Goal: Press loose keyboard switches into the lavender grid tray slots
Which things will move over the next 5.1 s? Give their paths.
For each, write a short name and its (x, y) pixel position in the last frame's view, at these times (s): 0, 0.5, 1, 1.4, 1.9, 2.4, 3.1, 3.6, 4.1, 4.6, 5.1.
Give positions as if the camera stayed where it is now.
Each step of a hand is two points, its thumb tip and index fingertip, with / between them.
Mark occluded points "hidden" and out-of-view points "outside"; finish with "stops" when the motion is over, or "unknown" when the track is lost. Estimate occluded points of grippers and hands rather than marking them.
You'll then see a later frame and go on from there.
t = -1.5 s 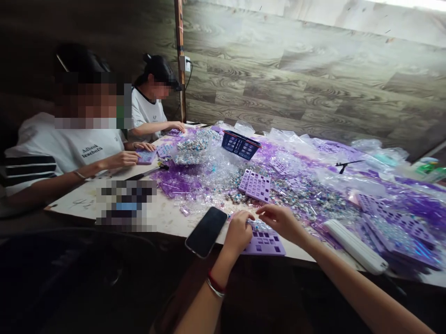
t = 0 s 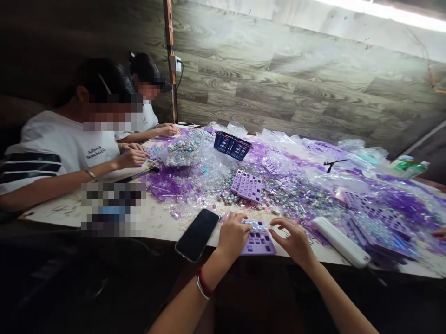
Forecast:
right hand: (273, 228)/(272, 227) (278, 223)/(278, 222) (276, 225)/(277, 225) (277, 225)/(277, 224) (276, 225)/(277, 224) (276, 225)/(277, 224) (276, 225)/(276, 225) (277, 224)/(277, 224) (259, 225)/(256, 224) (260, 224)/(257, 221) (261, 221)/(260, 219)

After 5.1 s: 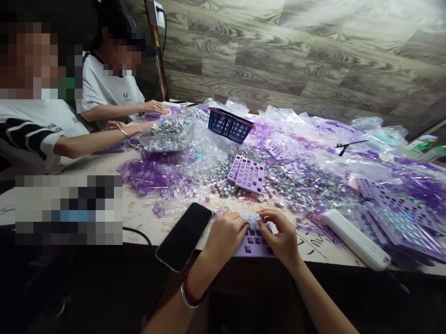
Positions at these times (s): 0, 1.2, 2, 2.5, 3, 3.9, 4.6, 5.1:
left hand: (247, 225)/(246, 227) (248, 221)/(246, 224) (245, 217)/(248, 217) (247, 216)/(248, 216) (246, 217)/(248, 214) (247, 222)/(247, 222) (247, 220)/(249, 220) (248, 221)/(247, 218)
right hand: (261, 220)/(259, 216) (262, 218)/(261, 213) (258, 215)/(258, 211) (258, 217)/(257, 213) (260, 216)/(258, 213) (283, 224)/(281, 219) (265, 212)/(266, 208) (272, 199)/(274, 196)

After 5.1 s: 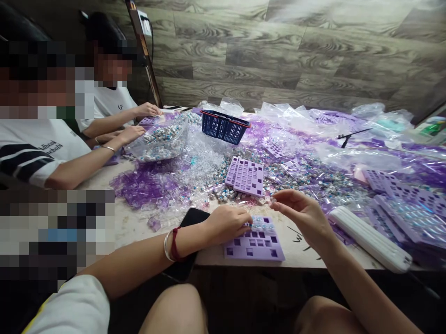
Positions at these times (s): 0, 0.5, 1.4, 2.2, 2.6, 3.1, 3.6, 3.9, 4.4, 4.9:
right hand: (272, 204)/(274, 199) (270, 210)/(271, 203) (264, 210)/(265, 203) (257, 226)/(253, 225) (253, 226)/(253, 229) (255, 226)/(249, 226) (254, 224)/(252, 235) (256, 225)/(255, 237) (259, 226)/(255, 238) (258, 225)/(252, 228)

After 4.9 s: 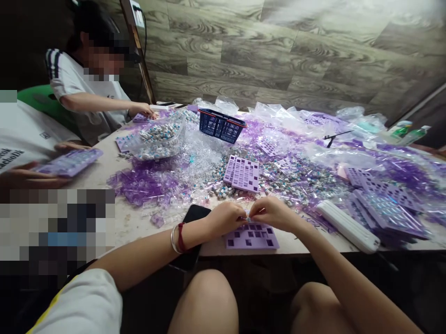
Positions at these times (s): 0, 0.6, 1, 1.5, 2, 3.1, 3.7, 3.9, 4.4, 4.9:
left hand: (245, 220)/(242, 224) (247, 222)/(247, 225) (234, 204)/(229, 209) (205, 197)/(208, 198) (231, 210)/(231, 209) (234, 221)/(239, 224) (233, 222)/(240, 226) (234, 219)/(240, 219) (239, 215)/(237, 221) (241, 210)/(237, 217)
right hand: (256, 219)/(250, 221) (254, 220)/(253, 219) (253, 216)/(251, 218) (250, 200)/(247, 202) (263, 192)/(259, 190) stops

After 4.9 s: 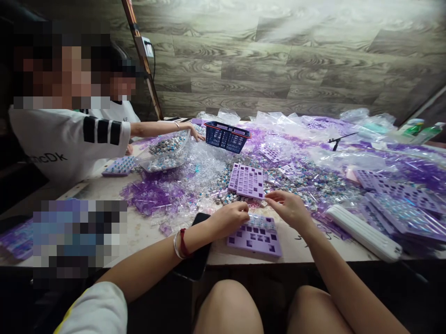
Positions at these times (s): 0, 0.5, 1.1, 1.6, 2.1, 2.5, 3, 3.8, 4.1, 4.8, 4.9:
small clear keyboard switch: hidden hidden hidden (249, 201) (248, 207) (247, 206) (247, 207) (246, 210) stops
left hand: (247, 217)/(244, 224) (214, 186)/(215, 182) (199, 189)/(205, 188) (248, 209)/(249, 205) (246, 216)/(246, 215) (246, 221)/(247, 218) (244, 223)/(247, 219) (247, 223)/(245, 229) stops
right hand: (267, 199)/(264, 199) (266, 199)/(264, 200) (265, 199)/(263, 201) (249, 205)/(247, 206) (249, 216)/(249, 214) (252, 218)/(251, 219) (252, 221)/(249, 221) (252, 223)/(249, 229) stops

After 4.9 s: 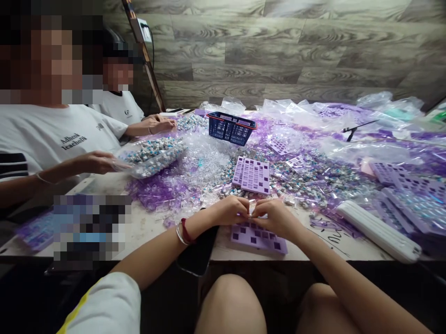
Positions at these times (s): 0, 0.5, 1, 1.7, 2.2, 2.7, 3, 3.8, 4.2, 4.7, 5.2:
left hand: (252, 220)/(248, 224) (251, 219)/(248, 223) (251, 219)/(250, 220) (232, 189)/(236, 191) (219, 197)/(221, 199) (248, 206)/(252, 195) (245, 207)/(250, 198) (213, 169)/(215, 170) (211, 169)/(214, 170) (205, 187)/(211, 184) (241, 212)/(246, 207)
right hand: (254, 219)/(252, 224) (254, 217)/(261, 214) (254, 218)/(260, 210) (255, 219)/(256, 212) (250, 207)/(250, 208) (252, 208)/(250, 203) (251, 203)/(248, 205) (247, 212)/(247, 216) (249, 211)/(246, 216) (244, 213)/(245, 209) (253, 208)/(250, 206)

